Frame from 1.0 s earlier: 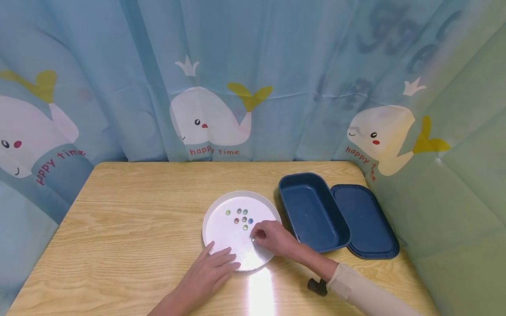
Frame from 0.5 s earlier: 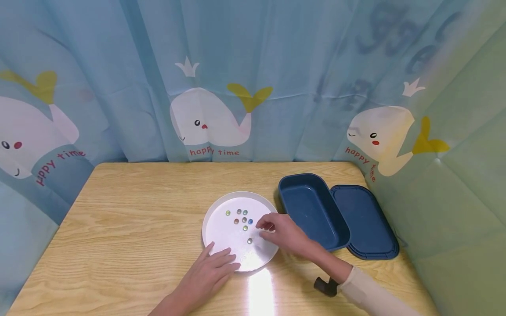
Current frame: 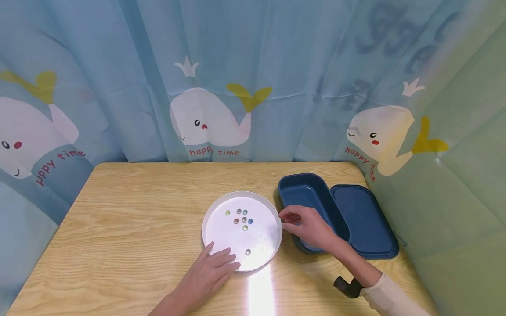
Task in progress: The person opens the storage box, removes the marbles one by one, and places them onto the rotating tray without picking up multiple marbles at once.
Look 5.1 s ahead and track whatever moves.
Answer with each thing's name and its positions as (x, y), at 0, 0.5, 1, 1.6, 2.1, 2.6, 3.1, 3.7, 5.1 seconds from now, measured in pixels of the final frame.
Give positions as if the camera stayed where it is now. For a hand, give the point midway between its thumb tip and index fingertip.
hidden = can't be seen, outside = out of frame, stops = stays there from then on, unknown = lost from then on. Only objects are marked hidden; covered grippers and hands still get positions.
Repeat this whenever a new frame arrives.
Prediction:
dark glass marble: hidden hidden hidden hidden hidden (300, 230) (294, 217) (271, 216) (257, 219)
right hand: (280, 224) (296, 229) (299, 238) (301, 243) (303, 244) (300, 232) (293, 217) (270, 218) (256, 220)

